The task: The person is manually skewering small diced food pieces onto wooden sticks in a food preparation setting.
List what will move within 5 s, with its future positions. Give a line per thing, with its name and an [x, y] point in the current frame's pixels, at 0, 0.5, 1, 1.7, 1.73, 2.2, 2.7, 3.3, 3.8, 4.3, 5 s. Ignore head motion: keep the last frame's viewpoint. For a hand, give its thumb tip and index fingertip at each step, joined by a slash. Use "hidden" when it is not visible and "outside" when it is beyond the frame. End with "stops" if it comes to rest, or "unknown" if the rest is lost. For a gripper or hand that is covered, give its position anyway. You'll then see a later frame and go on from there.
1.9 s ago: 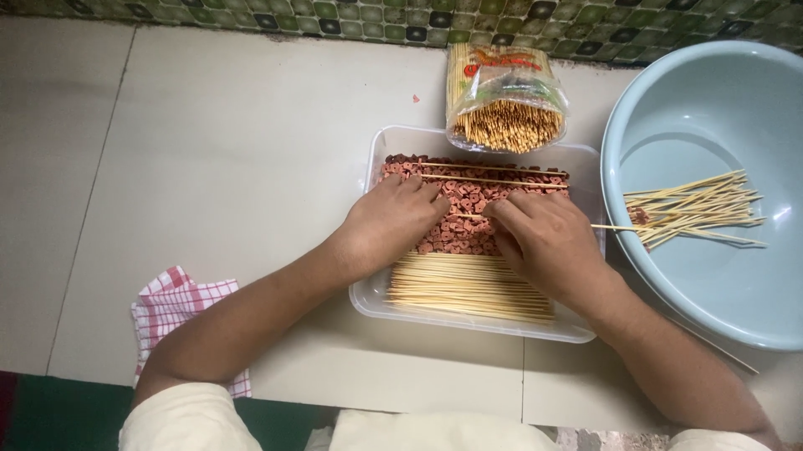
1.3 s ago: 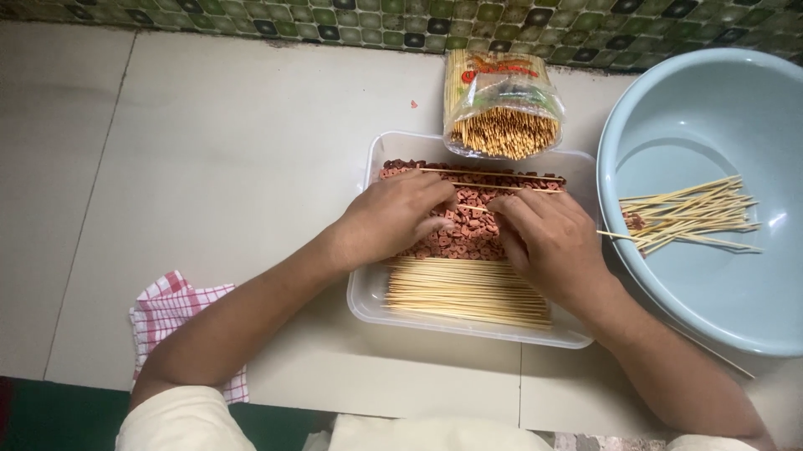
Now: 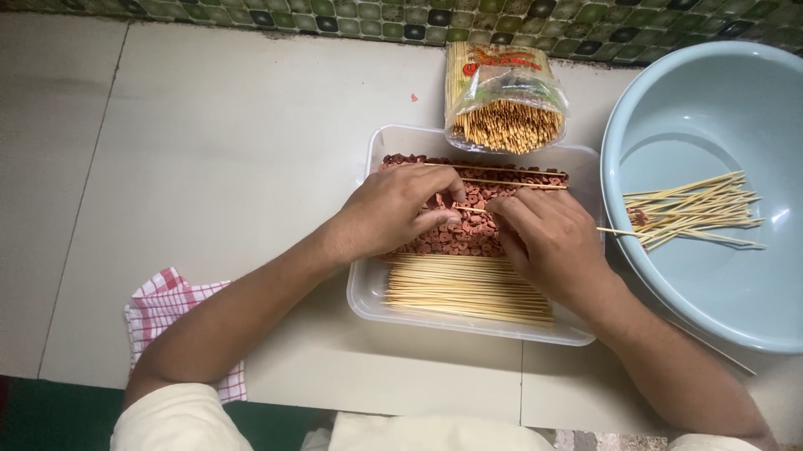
wooden skewer: [545, 222] [544, 223] [544, 222] [545, 223] [545, 224] [542, 225] [541, 222] [492, 186] [490, 186] stops
left hand: [452, 219]/[454, 199] [458, 222]/[460, 202] [459, 224]/[455, 199] [466, 226]/[459, 203] [466, 226]/[459, 203] [466, 227]/[454, 206] [465, 226]/[457, 202] [412, 180]/[414, 166] [402, 187]/[405, 177] [406, 182]/[407, 178] [423, 188]/[419, 180]
right hand: [501, 223]/[496, 213] [502, 225]/[493, 213] [504, 223]/[495, 214] [503, 224]/[492, 215] [503, 224]/[492, 215] [500, 226]/[489, 216] [499, 224]/[487, 212] [518, 209]/[511, 199] [515, 217]/[505, 198] [509, 219]/[503, 203] [504, 219]/[495, 203]

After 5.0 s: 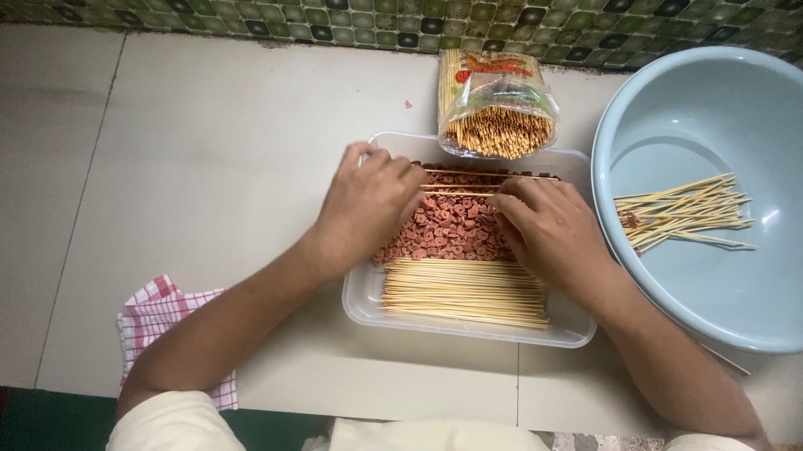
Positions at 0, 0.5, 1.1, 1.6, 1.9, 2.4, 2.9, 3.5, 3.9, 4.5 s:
wooden skewer: hidden hidden hidden [464, 261] [463, 261] [462, 260] [521, 234] [534, 238] stops
left hand: [419, 191]/[415, 183] [437, 270]/[441, 255] [432, 270]/[435, 255] [434, 272]/[432, 256] [433, 273]/[430, 256] [431, 269]/[433, 254] [431, 225]/[430, 205] [435, 231]/[437, 221] [416, 228]/[425, 220] [412, 223]/[418, 221]
right hand: [500, 220]/[491, 204] [477, 267]/[477, 262] [475, 270]/[477, 262] [482, 268]/[481, 262] [485, 268]/[481, 261] [487, 267]/[481, 260] [487, 239]/[489, 234] [488, 240]/[479, 230] stops

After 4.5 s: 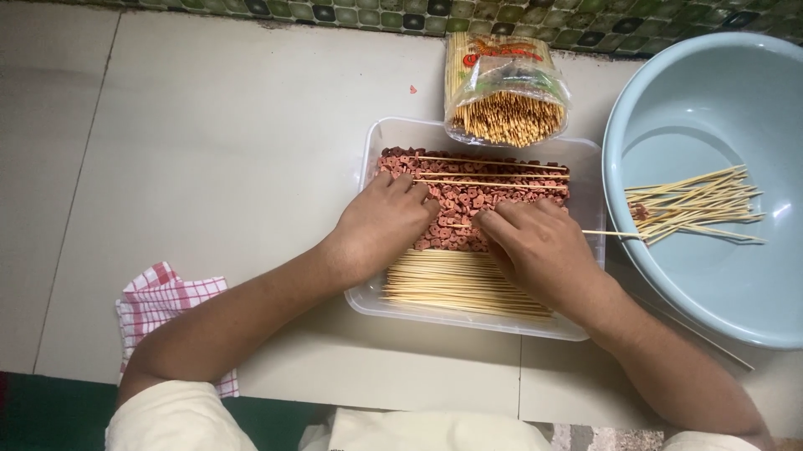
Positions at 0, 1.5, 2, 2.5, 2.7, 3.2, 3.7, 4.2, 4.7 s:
wooden skewer: [545, 231] [544, 229] [549, 225] [557, 221] stops
left hand: [414, 213]/[421, 211] [418, 226]/[423, 222] [435, 220]/[443, 217] [450, 194]/[462, 184] [450, 195]/[464, 184] [457, 201]/[468, 187] [460, 208]/[469, 190] [466, 207]/[471, 186] [454, 202]/[456, 192]
right hand: [491, 235]/[483, 225] [494, 231]/[487, 225] [499, 224]/[492, 214] [509, 210]/[497, 199] [508, 208]/[499, 198] [504, 209]/[497, 199] [504, 211]/[496, 201] stops

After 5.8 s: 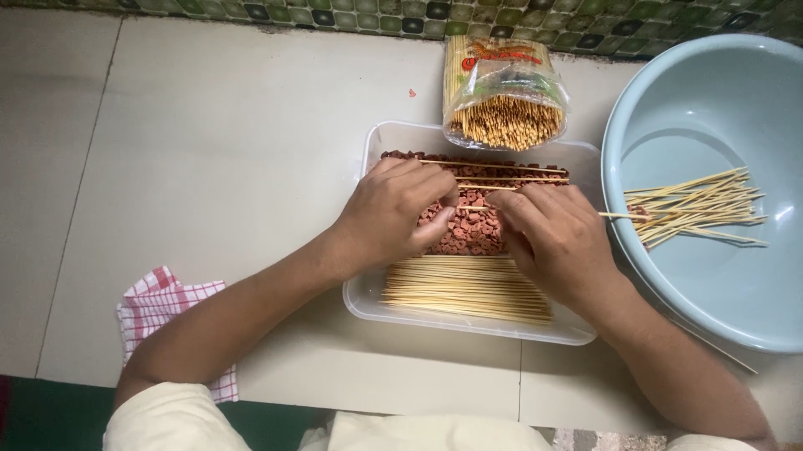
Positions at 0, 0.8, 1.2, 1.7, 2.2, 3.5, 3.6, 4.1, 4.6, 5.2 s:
wooden skewer: [547, 212] [486, 177] [486, 177] [487, 180] stops
left hand: [448, 209]/[450, 199] [395, 175]/[401, 163] [394, 177]/[397, 170] [396, 175]/[399, 170] [399, 171]/[407, 163] [430, 264]/[437, 246] [430, 262]/[437, 249] [426, 257]/[431, 249] [427, 257]/[431, 248] [443, 240]/[441, 223]
right hand: [506, 218]/[492, 203] [510, 202]/[507, 188] [506, 205]/[503, 188] [505, 206]/[501, 188] [503, 208]/[502, 191] [479, 268]/[474, 259] [479, 268]/[476, 259] [482, 268]/[476, 256] [483, 266]/[478, 256] [479, 250]/[475, 243]

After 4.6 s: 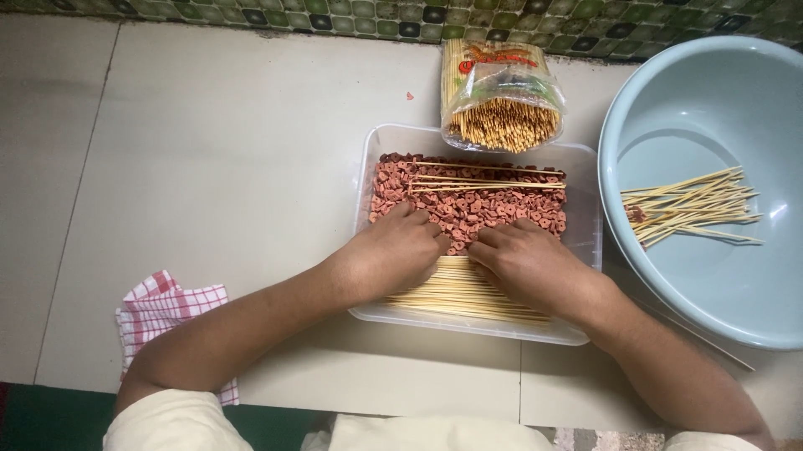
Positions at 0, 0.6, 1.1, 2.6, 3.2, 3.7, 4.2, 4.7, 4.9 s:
wooden skewer: [462, 257] [474, 252] [496, 207] [543, 224] [544, 223] stops
left hand: [427, 258]/[430, 249] [442, 240]/[440, 223] [405, 196]/[406, 179] [407, 222]/[415, 222] [409, 226]/[415, 216] [414, 224]/[418, 214] [432, 208]/[434, 206] [447, 193]/[447, 186] [447, 192]/[454, 181]
right hand: [483, 266]/[478, 256] [478, 250]/[474, 243] [497, 210]/[490, 204] [505, 218]/[487, 204] [503, 217]/[486, 203] [503, 219]/[487, 204] [507, 213]/[488, 198] [511, 214]/[493, 195] [511, 213]/[493, 195]

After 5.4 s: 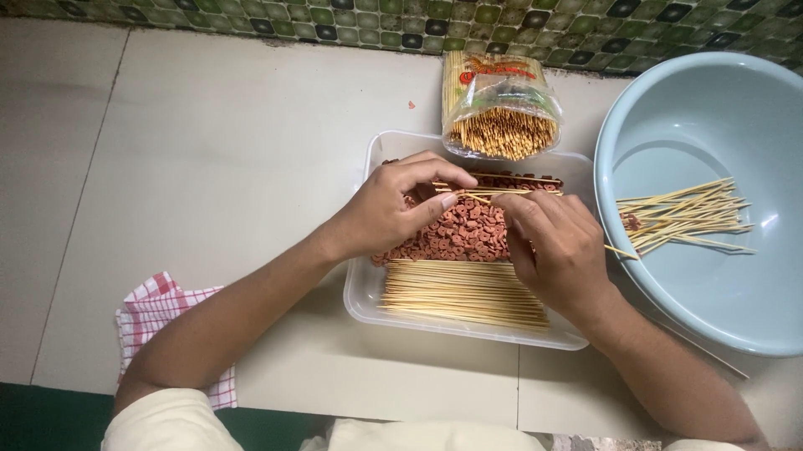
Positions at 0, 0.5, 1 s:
left hand: [451, 196]/[471, 181] [457, 205]/[474, 190] [452, 203]/[455, 191]

